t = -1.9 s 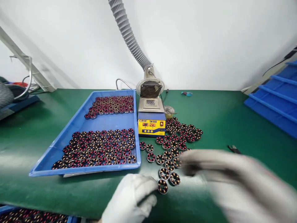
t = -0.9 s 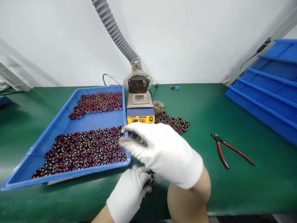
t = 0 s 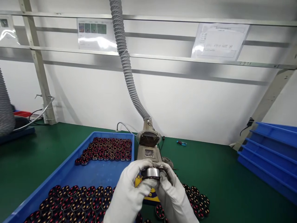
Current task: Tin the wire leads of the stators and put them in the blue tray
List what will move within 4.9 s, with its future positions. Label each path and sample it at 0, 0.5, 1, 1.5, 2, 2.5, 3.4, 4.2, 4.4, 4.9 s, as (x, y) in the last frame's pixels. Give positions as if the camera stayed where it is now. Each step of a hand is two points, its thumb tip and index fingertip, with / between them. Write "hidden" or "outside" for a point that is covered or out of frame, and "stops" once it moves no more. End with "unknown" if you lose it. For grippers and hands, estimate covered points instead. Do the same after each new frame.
round stator with copper windings: (152, 173) (156, 187) (155, 178) (151, 177) (147, 179) (150, 177) (155, 174) (152, 183) (153, 178) (156, 176)
left hand: (146, 178)/(152, 164) (159, 192)/(159, 177) (154, 183)/(155, 171) (133, 172)/(140, 167) (150, 192)/(152, 171) (147, 184)/(150, 178) (142, 180)/(143, 159) (138, 173)/(143, 178) (132, 170)/(136, 167) (142, 176)/(147, 170)
right hand: (161, 175)/(159, 164) (161, 179)/(160, 181) (156, 177)/(155, 165) (155, 175)/(149, 165) (154, 177)/(148, 169) (149, 178)/(145, 167) (162, 174)/(154, 167) (153, 174)/(144, 169) (156, 176)/(147, 167) (161, 174)/(154, 162)

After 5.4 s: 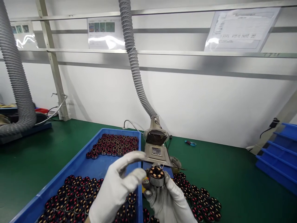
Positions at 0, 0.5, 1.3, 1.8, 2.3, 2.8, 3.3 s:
round stator with copper windings: (156, 176) (157, 177) (157, 179) (155, 183) (153, 187) (156, 183) (155, 184)
left hand: (141, 169)/(145, 162) (137, 165)/(142, 169) (153, 180)/(157, 170) (155, 180)/(160, 178) (154, 172)/(156, 169) (144, 170)/(141, 165) (144, 162)/(142, 153)
right hand: (163, 176)/(156, 166) (165, 176)/(159, 166) (165, 177)/(160, 170) (159, 176)/(156, 167) (155, 188)/(161, 185) (155, 185)/(163, 184) (153, 188)/(159, 185)

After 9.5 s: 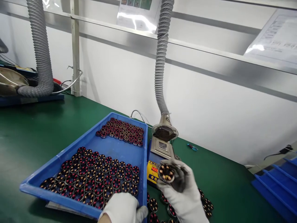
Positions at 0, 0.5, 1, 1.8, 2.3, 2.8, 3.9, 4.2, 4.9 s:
round stator with copper windings: (167, 173) (113, 143) hidden hidden hidden hidden hidden hidden hidden
black stator with red windings: hidden hidden hidden (168, 204) (195, 178) (185, 174) (195, 185) (193, 186) (185, 175)
right hand: (157, 176)/(165, 166) (109, 141)/(110, 141) (119, 146)/(118, 143) (162, 207)/(163, 208) (189, 184)/(185, 163) (193, 178)/(185, 162) (232, 187)/(214, 181) (193, 180)/(197, 185) (185, 178)/(178, 162)

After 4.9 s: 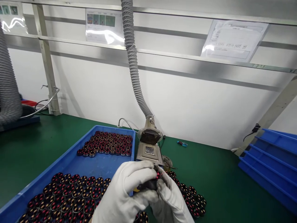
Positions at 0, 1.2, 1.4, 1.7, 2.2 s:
left hand: (153, 185)/(155, 171) (147, 174)/(149, 179) (134, 165)/(138, 164) (140, 172)/(143, 176) (157, 192)/(158, 176)
right hand: (154, 183)/(150, 167) (149, 179)/(146, 167) (153, 174)/(147, 167) (155, 178)/(146, 167) (159, 176)/(148, 170)

